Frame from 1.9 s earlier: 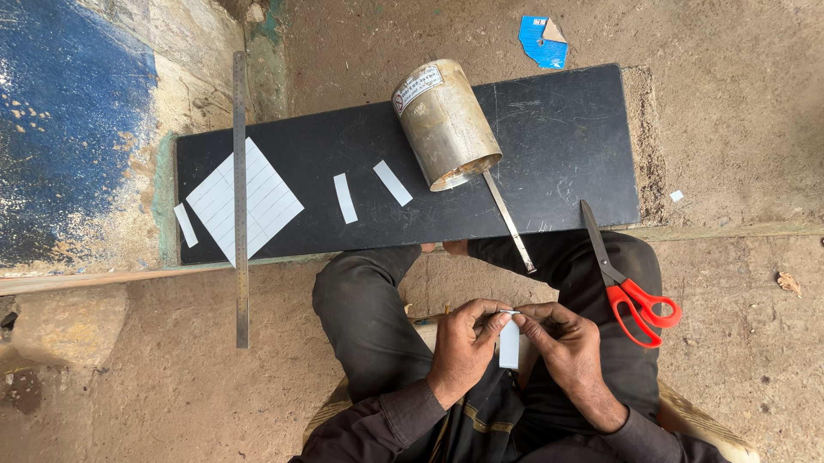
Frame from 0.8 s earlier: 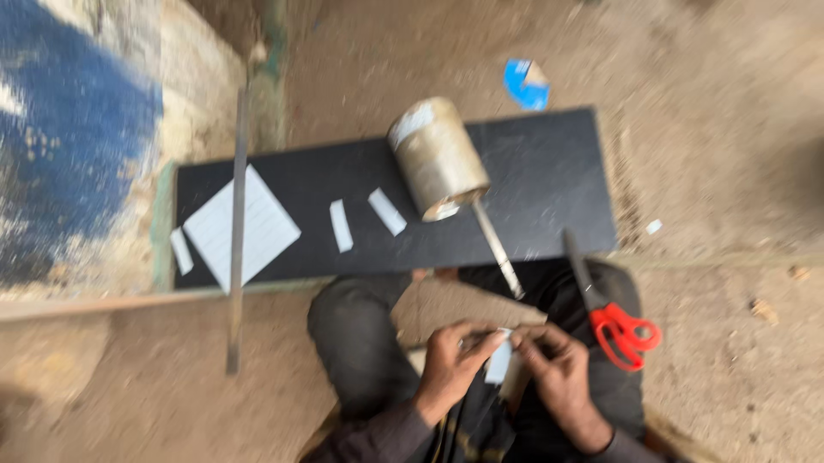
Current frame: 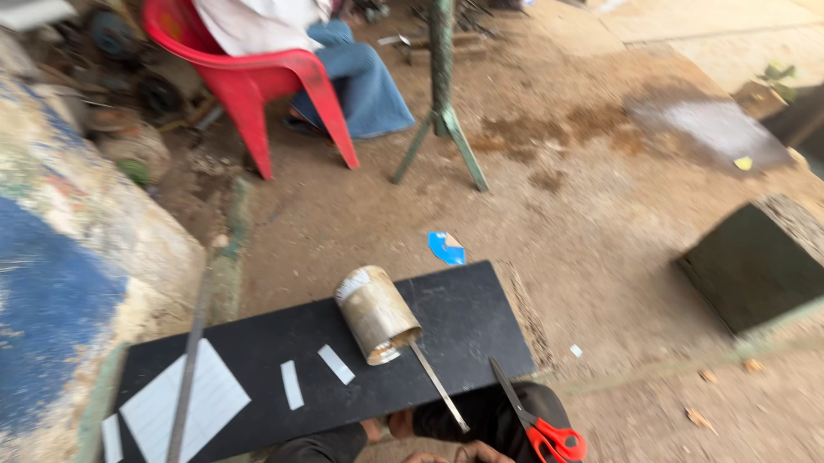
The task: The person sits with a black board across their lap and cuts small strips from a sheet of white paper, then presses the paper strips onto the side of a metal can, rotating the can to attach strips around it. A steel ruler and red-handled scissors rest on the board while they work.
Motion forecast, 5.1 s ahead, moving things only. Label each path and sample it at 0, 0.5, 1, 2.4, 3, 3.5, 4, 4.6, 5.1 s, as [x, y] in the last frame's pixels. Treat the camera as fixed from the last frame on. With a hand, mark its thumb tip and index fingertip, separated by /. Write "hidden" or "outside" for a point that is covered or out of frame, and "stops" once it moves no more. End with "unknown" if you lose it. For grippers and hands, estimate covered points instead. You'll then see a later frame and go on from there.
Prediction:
red-handled scissors: [529, 421] [525, 418] [505, 371] [521, 347] [522, 355] [522, 357] [521, 356] [522, 355] [521, 362]
white paper strip: [443, 462] [423, 402] [405, 348] [439, 358] stops
right hand: [449, 456]/[449, 449] [486, 367]/[508, 346] [492, 347]/[489, 347] [475, 358]/[463, 347] [476, 359]/[461, 345] [475, 359]/[463, 349] [478, 361]/[462, 346] [476, 362]/[463, 350] [478, 369]/[464, 357]

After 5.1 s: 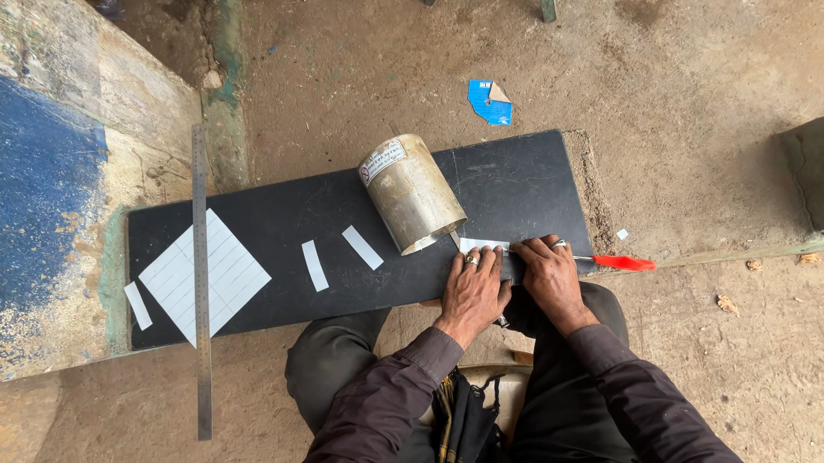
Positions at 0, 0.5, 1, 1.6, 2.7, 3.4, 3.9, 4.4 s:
red-handled scissors: [588, 260] [589, 262] [589, 264] [591, 267] [576, 230] [574, 228] [581, 224] [566, 225]
white paper strip: [484, 246] [484, 246] [484, 245] [482, 243] [483, 267] hidden hidden [475, 247]
left hand: [509, 282]/[495, 245] [510, 284]/[496, 246] [510, 283]/[496, 244] [501, 273]/[490, 248] [470, 251]/[464, 247] [486, 246]/[479, 244] [493, 246]/[487, 243] [519, 291]/[491, 251]
right hand: [530, 259]/[515, 244] [531, 261]/[516, 246] [534, 261]/[517, 246] [535, 256]/[523, 242] [488, 258]/[485, 243] [524, 238]/[528, 223] [520, 219]/[523, 213] [506, 238]/[513, 226]

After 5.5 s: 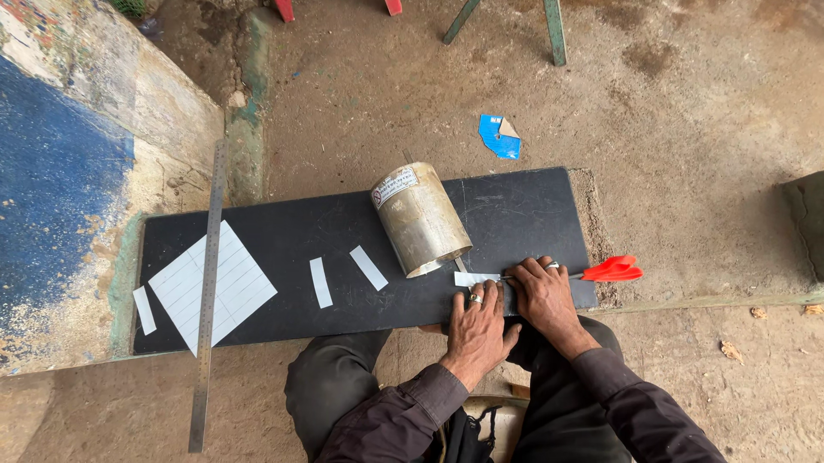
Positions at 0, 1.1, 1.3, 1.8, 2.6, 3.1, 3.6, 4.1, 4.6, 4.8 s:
left hand: [519, 327]/[495, 286] [518, 328]/[495, 288] [518, 328]/[495, 287] [519, 328]/[496, 287] [516, 326]/[495, 287] [513, 323]/[496, 285] [500, 315]/[490, 283] stops

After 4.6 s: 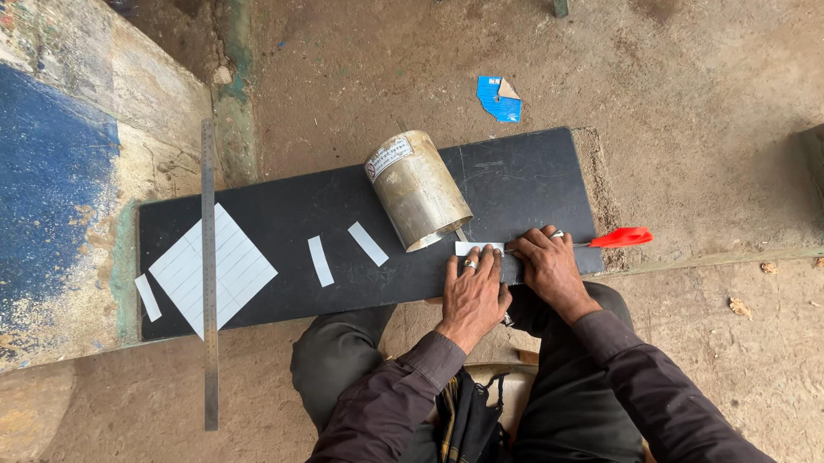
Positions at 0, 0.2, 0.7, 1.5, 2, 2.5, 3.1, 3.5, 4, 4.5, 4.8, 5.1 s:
white paper strip: [479, 247] [479, 248] [480, 247] [479, 247] [480, 246] [491, 251] [523, 279] [539, 287] [538, 270] [539, 277] [537, 280] [530, 281]
left hand: [503, 287]/[494, 251] [504, 287]/[494, 252] [504, 282]/[494, 248] [503, 286]/[494, 249] [505, 275]/[494, 247] [497, 276]/[485, 244] [521, 272]/[522, 267] [531, 279]/[531, 275] [531, 279]/[533, 267] [524, 282]/[532, 271] [525, 282]/[531, 272] [523, 285]/[528, 277]
right hand: [520, 252]/[511, 245] [522, 256]/[510, 249] [521, 246]/[511, 237] [525, 255]/[511, 247] [517, 236]/[514, 228] [524, 266]/[524, 253] [537, 281]/[537, 269] [546, 283]/[555, 261] [546, 283]/[551, 276] [528, 295]/[534, 274] [534, 294]/[545, 275] [536, 293]/[542, 280]

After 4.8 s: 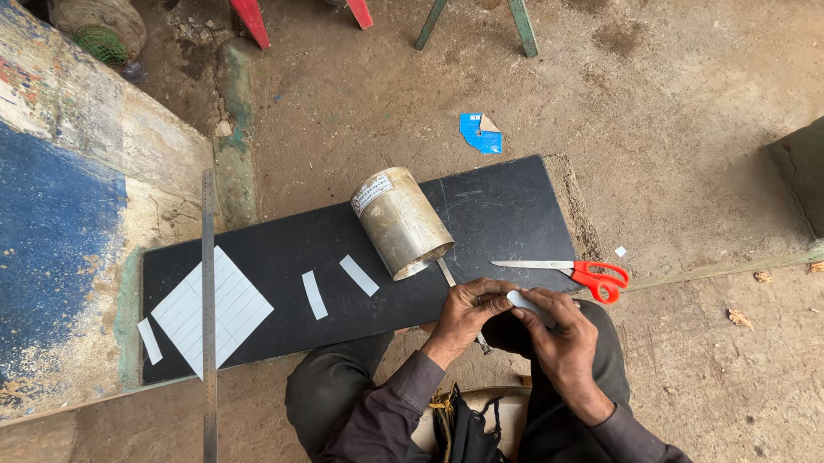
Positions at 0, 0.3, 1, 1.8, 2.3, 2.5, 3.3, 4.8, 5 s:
white paper strip: [520, 300] [513, 301] [424, 262] stops
left hand: [509, 303]/[515, 293] [507, 306]/[511, 298] [380, 264]/[368, 246] [402, 269]/[391, 251] stops
right hand: [518, 313]/[527, 294] [519, 312]/[524, 299] [424, 266]/[431, 258] [423, 260]/[430, 256] [422, 262]/[431, 256] [419, 269]/[430, 255] [422, 274]/[435, 260] [428, 270]/[439, 261] [428, 268]/[437, 261]

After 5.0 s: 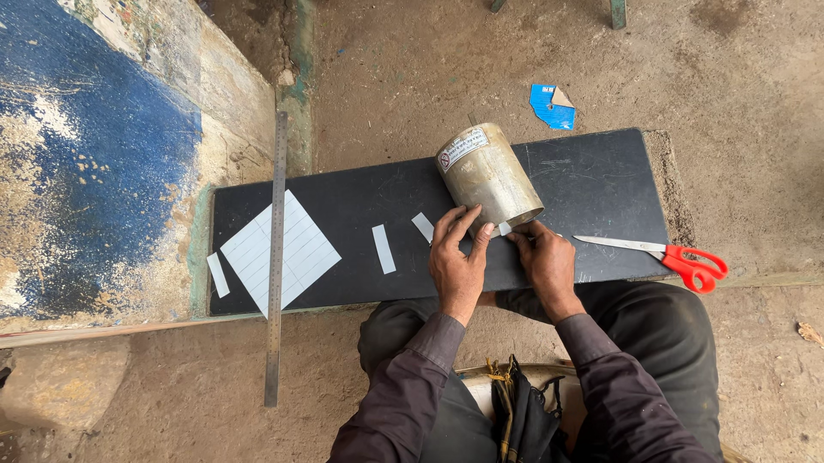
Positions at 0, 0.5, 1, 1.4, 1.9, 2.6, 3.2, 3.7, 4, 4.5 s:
metal can with label: [489, 179] [490, 179] [489, 178] [490, 178] [491, 178] [492, 181] [498, 179] [514, 232] [519, 246] [522, 247]
left hand: [494, 228]/[480, 210] [493, 229]/[480, 211] [492, 228]/[479, 210] [493, 228]/[480, 210] [494, 228]/[481, 210] [464, 194]/[446, 177] [487, 145]/[470, 132] [540, 275]/[527, 257] [546, 297]/[503, 253] [504, 320]/[504, 216]
right hand: [510, 234]/[518, 228] [508, 227]/[515, 226] [504, 224]/[515, 219] [507, 220]/[517, 212] [508, 219]/[518, 212] [528, 250]/[515, 247] [557, 198]/[516, 207] [583, 265]/[536, 262] [576, 269]/[531, 265] [565, 265]/[533, 262]

